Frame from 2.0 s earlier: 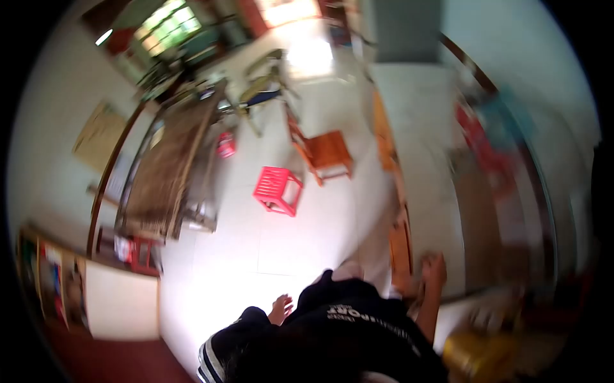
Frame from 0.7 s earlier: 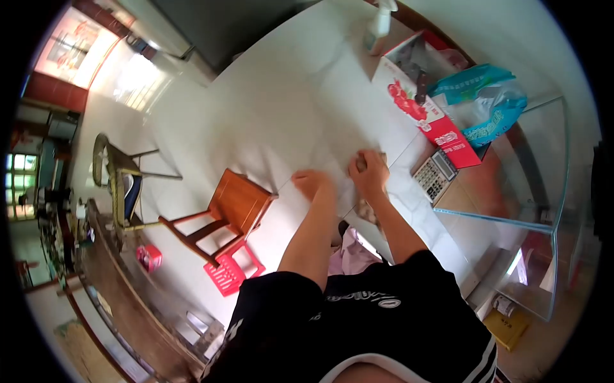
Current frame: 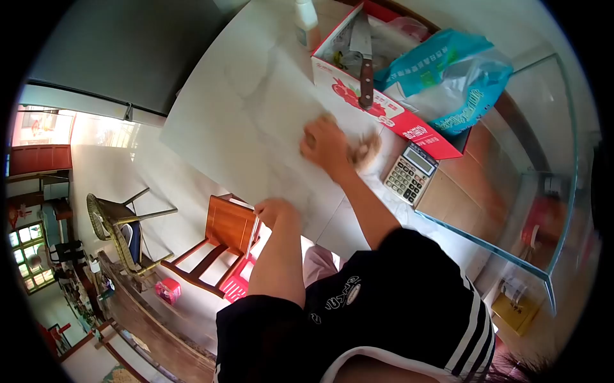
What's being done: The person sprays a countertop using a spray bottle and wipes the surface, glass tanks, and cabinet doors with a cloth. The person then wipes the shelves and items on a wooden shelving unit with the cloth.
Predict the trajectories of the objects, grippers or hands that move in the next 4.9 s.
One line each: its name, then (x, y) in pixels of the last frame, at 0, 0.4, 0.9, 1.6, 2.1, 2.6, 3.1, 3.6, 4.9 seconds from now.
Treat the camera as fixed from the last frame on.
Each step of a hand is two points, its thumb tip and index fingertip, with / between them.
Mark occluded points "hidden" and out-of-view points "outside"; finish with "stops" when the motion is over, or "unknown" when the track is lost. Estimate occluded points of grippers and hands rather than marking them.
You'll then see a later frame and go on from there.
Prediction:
beige cleaning cloth: (355, 146) (371, 182) (285, 141) (283, 21) (286, 94) (294, 97) (327, 46) (274, 100) (343, 168)
white spray bottle: (307, 23) (307, 23) (307, 23) (307, 23) (307, 23) (209, 43) (142, 131) (165, 81) outside
left hand: (254, 208)/(270, 209) (254, 212)/(260, 212) (190, 110)/(182, 105) (186, 102)/(181, 91) (268, 31)/(253, 12) (179, 37)/(193, 30) (120, 125)/(132, 125) (163, 76)/(171, 73) (310, 131)/(312, 113)
right hand: (305, 140)/(309, 135) (355, 153)/(359, 149) (246, 126)/(246, 123) (254, 9)/(258, 6) (242, 100)/(245, 91) (259, 77)/(264, 70) (325, 19)/(332, 19) (226, 122)/(227, 115) (299, 175)/(300, 158)

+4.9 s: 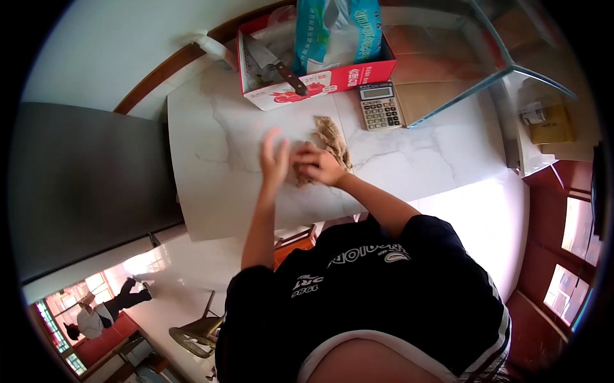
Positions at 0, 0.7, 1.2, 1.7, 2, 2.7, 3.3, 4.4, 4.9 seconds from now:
beige cleaning cloth: (329, 146) (322, 183) (375, 110) (312, 129) (230, 206) (329, 167) (543, 78) outside (557, 70)
grey desk calculator: (380, 105) (368, 114) (456, 185) (431, 177) (375, 133) (377, 118) stops
left hand: (285, 142)/(276, 130) (324, 214)/(312, 211) (379, 120)/(368, 110) (303, 140)/(289, 136) (233, 222)/(223, 225) (322, 160)/(304, 151) (538, 91)/(547, 55) outside unknown
right hand: (306, 176)/(296, 165) (358, 134)/(361, 100) (452, 198)/(457, 168) (426, 194)/(430, 162) (367, 152)/(367, 120) (395, 164)/(395, 157) (576, 148)/(577, 145) (567, 96)/(571, 97) (569, 95)/(572, 101)

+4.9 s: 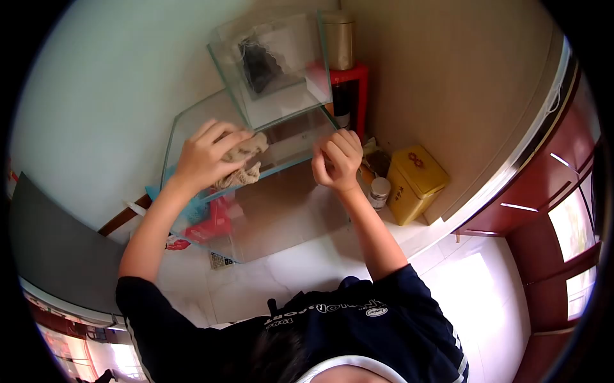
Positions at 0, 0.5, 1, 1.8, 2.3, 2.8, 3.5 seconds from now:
beige cleaning cloth: (242, 159) (288, 82) (304, 52) (280, 8) (265, 34) (255, 8) (237, 170)
left hand: (238, 160)/(245, 133) (289, 77)/(299, 66) (307, 22)/(315, 3) outside (265, 16)/(258, 28) outside (204, 170)/(192, 162)

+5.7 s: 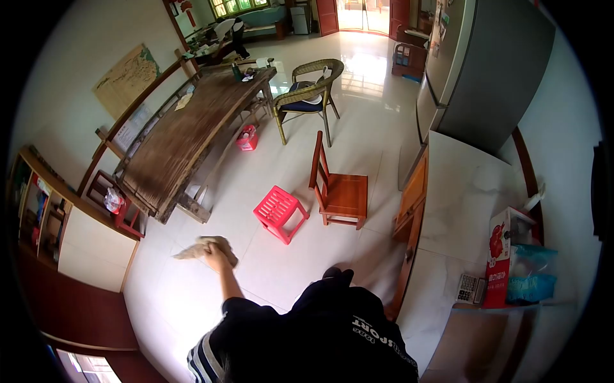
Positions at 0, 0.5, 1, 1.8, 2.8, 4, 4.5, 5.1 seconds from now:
beige cleaning cloth: hidden (417, 301) (435, 307) (423, 339) (423, 336) (420, 345) (426, 331) (404, 372)

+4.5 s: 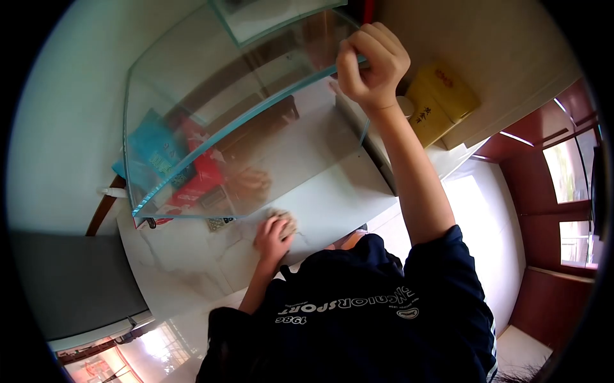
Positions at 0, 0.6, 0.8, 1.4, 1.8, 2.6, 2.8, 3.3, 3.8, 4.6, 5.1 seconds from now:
beige cleaning cloth: (280, 224) (331, 198) (269, 237) (349, 185) (347, 201) (429, 181) (443, 176) (470, 143) (487, 127) (524, 112) (506, 137)
left hand: (289, 232)/(286, 222) (335, 195)/(332, 183) (279, 233)/(269, 226) (355, 196)/(359, 181) (358, 191)/(360, 181) (425, 195)/(438, 186) (440, 188)/(454, 180) (471, 152)/(482, 146) (489, 136)/(498, 130) (523, 119)/(528, 115) (506, 147)/(510, 140)
right hand: (345, 48)/(351, 49) (341, 52)/(353, 57) (340, 48)/(353, 52) (335, 49)/(346, 53) (368, 159)/(377, 163) (405, 308)/(402, 305) (426, 277)/(423, 275) (451, 220)/(447, 216) (463, 206)/(460, 202) (514, 165)/(510, 164) (527, 157)/(522, 157)

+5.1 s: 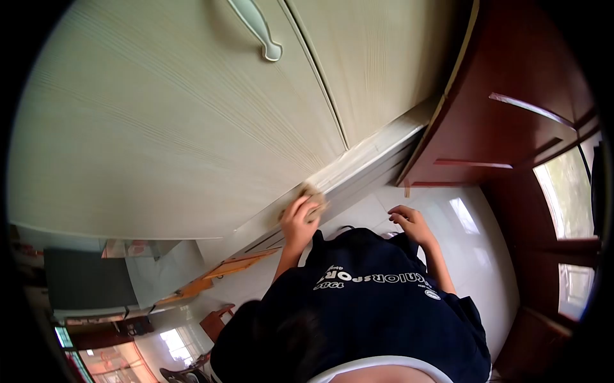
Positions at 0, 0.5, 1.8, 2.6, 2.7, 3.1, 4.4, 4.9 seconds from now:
beige cleaning cloth: (309, 202) outside (46, 136) hidden (27, 194) (241, 197) (400, 371) outside
left hand: (315, 213)/(315, 205) (202, 6)/outside (68, 146)/(51, 139) unknown
right hand: (393, 215)/(389, 213) (309, 234)/(304, 232) (305, 265)/(308, 263) (308, 270)/(311, 266) (300, 270)/(301, 267) (264, 215)/(257, 214) (391, 370)/(400, 371) outside

